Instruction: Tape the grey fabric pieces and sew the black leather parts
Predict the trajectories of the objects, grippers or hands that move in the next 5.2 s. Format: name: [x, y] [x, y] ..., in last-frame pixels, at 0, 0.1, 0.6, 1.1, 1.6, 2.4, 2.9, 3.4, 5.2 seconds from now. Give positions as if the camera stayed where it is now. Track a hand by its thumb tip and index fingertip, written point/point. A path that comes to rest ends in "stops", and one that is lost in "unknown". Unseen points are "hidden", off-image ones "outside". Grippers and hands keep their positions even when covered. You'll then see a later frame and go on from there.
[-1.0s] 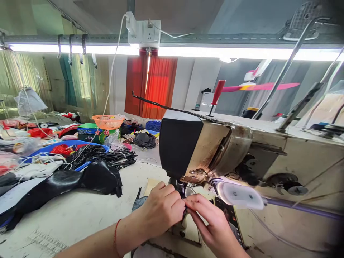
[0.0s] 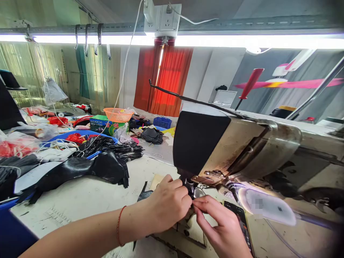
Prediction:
black leather piece: [145, 196] [145, 196] [146, 199] [190, 199] [190, 198] [161, 217] [169, 212] [167, 213] [190, 251]
left hand: [186, 200]/[183, 206] [186, 203]/[186, 205] [189, 205]/[190, 206] [191, 206]/[188, 210] [189, 202]/[189, 205] [190, 196]/[193, 195] [190, 193]/[193, 192] [190, 193]/[193, 192] [190, 248]/[190, 210]
right hand: [196, 206]/[190, 208] [195, 206]/[191, 208] [198, 214]/[193, 209] [203, 204]/[197, 196] [202, 201]/[196, 196] [201, 200]/[194, 194] unknown

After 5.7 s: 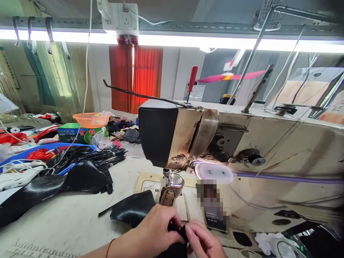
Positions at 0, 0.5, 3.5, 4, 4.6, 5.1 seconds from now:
black leather piece: [141, 211] [143, 211] [140, 219] [138, 222] [138, 217] [156, 217]
left hand: [181, 241]/[180, 227] [181, 235]/[181, 242] [173, 242]/[182, 239] [177, 236]/[183, 241] [173, 232]/[179, 231] [170, 212]/[169, 215]

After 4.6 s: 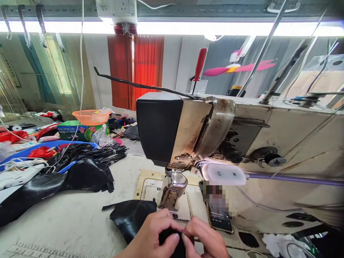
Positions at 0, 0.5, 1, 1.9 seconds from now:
black leather piece: [139, 219] [158, 219] [161, 206] [164, 198]
left hand: [177, 236]/[183, 234] [173, 214]/[171, 217] [172, 181]/[173, 184] [172, 179]/[178, 174]
right hand: [187, 232]/[189, 245] [177, 207]/[178, 218] [182, 196]/[173, 191] [180, 193]/[171, 187]

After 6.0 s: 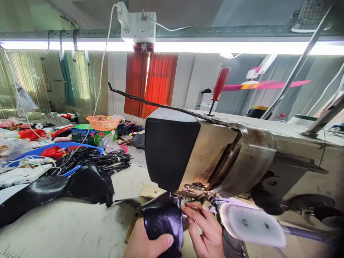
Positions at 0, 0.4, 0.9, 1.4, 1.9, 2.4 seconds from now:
black leather piece: [163, 224] [163, 213] [162, 209] [161, 203] [161, 204] [160, 202]
left hand: [169, 235]/[164, 221] [175, 226]/[174, 209] [173, 217]/[173, 200] [174, 210]/[173, 195] [172, 214]/[169, 205] [172, 207]/[168, 205]

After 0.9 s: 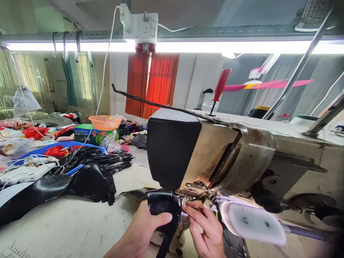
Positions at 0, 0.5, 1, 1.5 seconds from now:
black leather piece: [163, 208] [162, 202] [162, 204] [161, 201]
left hand: [174, 215]/[174, 199] [175, 210]/[174, 194] [173, 213]/[170, 204] [173, 206]/[169, 204]

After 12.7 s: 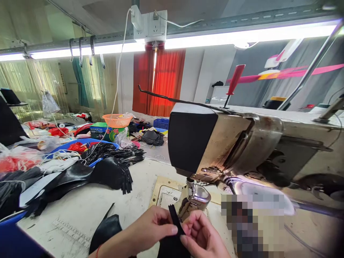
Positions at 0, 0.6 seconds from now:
black leather piece: [172, 242] [177, 231]
left hand: [178, 230]/[175, 235] [178, 217]/[176, 206]
right hand: [183, 232]/[189, 226] [187, 217]/[198, 223]

